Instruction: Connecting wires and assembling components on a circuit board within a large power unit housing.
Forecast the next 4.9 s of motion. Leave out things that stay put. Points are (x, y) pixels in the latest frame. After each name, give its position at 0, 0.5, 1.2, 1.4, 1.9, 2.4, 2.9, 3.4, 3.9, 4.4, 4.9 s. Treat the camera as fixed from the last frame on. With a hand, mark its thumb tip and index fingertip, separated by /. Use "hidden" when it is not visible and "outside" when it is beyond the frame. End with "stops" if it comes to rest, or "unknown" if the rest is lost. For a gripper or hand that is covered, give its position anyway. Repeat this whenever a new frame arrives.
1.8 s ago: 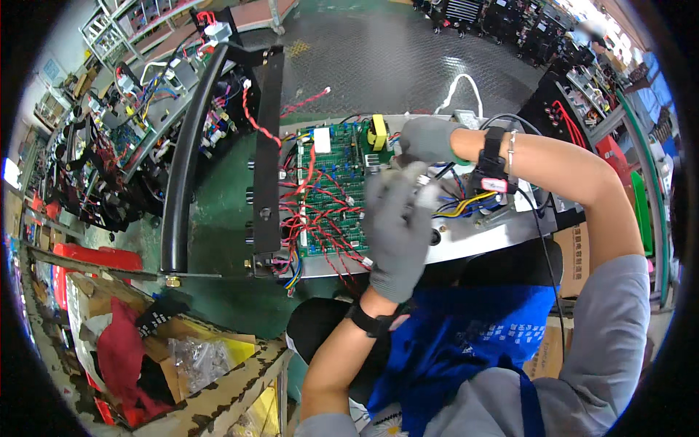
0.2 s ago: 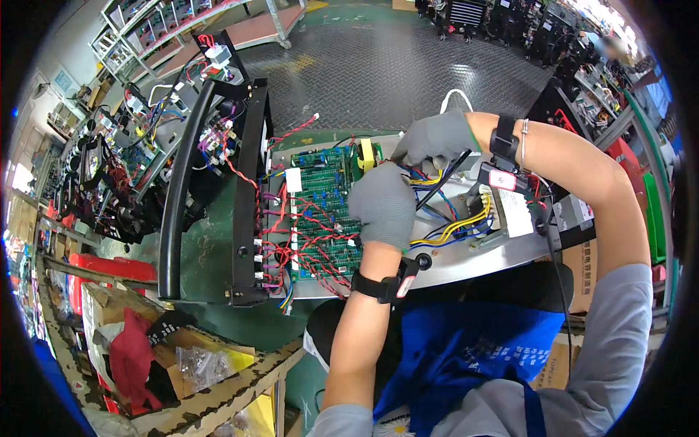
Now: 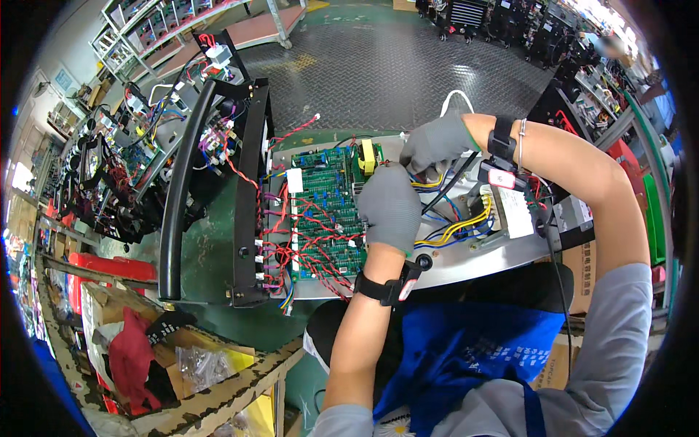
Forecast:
thin red wire with white connector: (399, 151) (403, 132) (392, 139) (394, 137) (410, 151) (416, 152) (420, 153) (421, 152) (413, 138) (410, 134) (429, 139)
left hand: (401, 183)/(395, 180) (386, 176)/(378, 163) (395, 209)/(391, 175) (399, 217)/(401, 178) (396, 225)/(400, 185) (401, 226)/(400, 185) (404, 223)/(401, 187) (405, 224)/(402, 186) (405, 222)/(404, 182) (403, 226)/(404, 183) (403, 193)/(397, 174)
right hand: (415, 174)/(410, 178) (408, 119)/(407, 120) (388, 135)/(389, 132) (390, 129)/(393, 133) (425, 148)/(424, 142) (432, 145)/(427, 137) (434, 146)/(431, 138) (432, 147)/(427, 145) (417, 127)/(423, 122) (419, 127)/(420, 120) (444, 132)/(443, 126)

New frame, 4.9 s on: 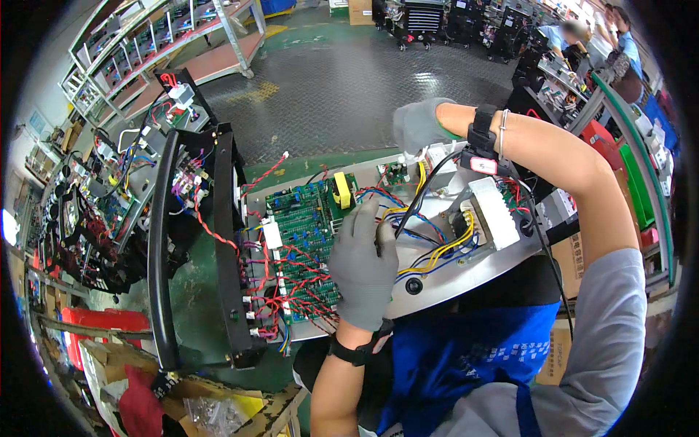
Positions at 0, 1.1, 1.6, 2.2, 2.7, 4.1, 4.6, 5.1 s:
thin red wire with white connector: (400, 160) (402, 173) (388, 176) (369, 191) (381, 178) (379, 175) (366, 190) (362, 190)
left hand: (382, 223)/(374, 205) (397, 195)/(391, 171) (389, 197)/(388, 188) (369, 212)/(351, 189) (372, 218)/(356, 196) (369, 223)/(354, 203) (372, 217)/(358, 200) (389, 214)/(397, 211)
right hand: (415, 150)/(412, 144) (421, 173)/(408, 172) (409, 185)/(412, 176) (392, 184)/(384, 180) (400, 173)/(403, 164) (415, 181)/(410, 174) (384, 189)/(390, 189) (365, 189)/(362, 188)

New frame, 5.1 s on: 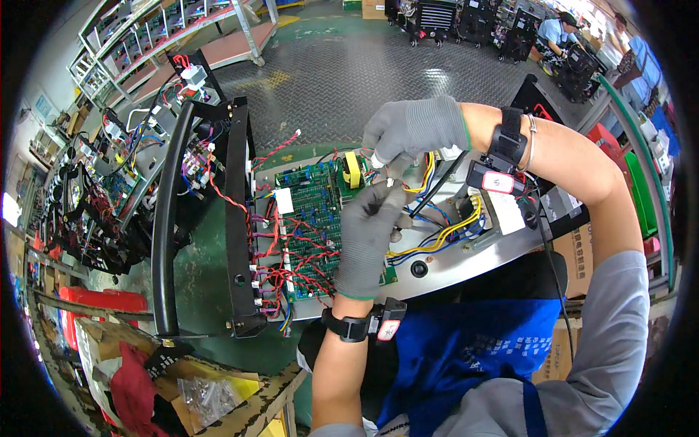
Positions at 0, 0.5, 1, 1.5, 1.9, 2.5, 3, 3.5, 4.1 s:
thin red wire with white connector: (374, 167) (381, 166) (381, 167) (386, 162) (386, 162) (390, 159) stops
left hand: (400, 192)/(407, 191) (398, 191)/(397, 188) (400, 190)/(393, 185) (406, 199)/(401, 193) (406, 201)/(402, 194) (409, 203)/(406, 195) (408, 203)/(405, 196) (406, 207)/(402, 199) (407, 209)/(402, 202)
right hand: (377, 166)/(374, 167) (399, 180)/(401, 180) (410, 170)/(405, 165) (405, 154)/(405, 147) (401, 157)/(405, 149) (407, 157)/(416, 148) (406, 154)/(412, 149) stops

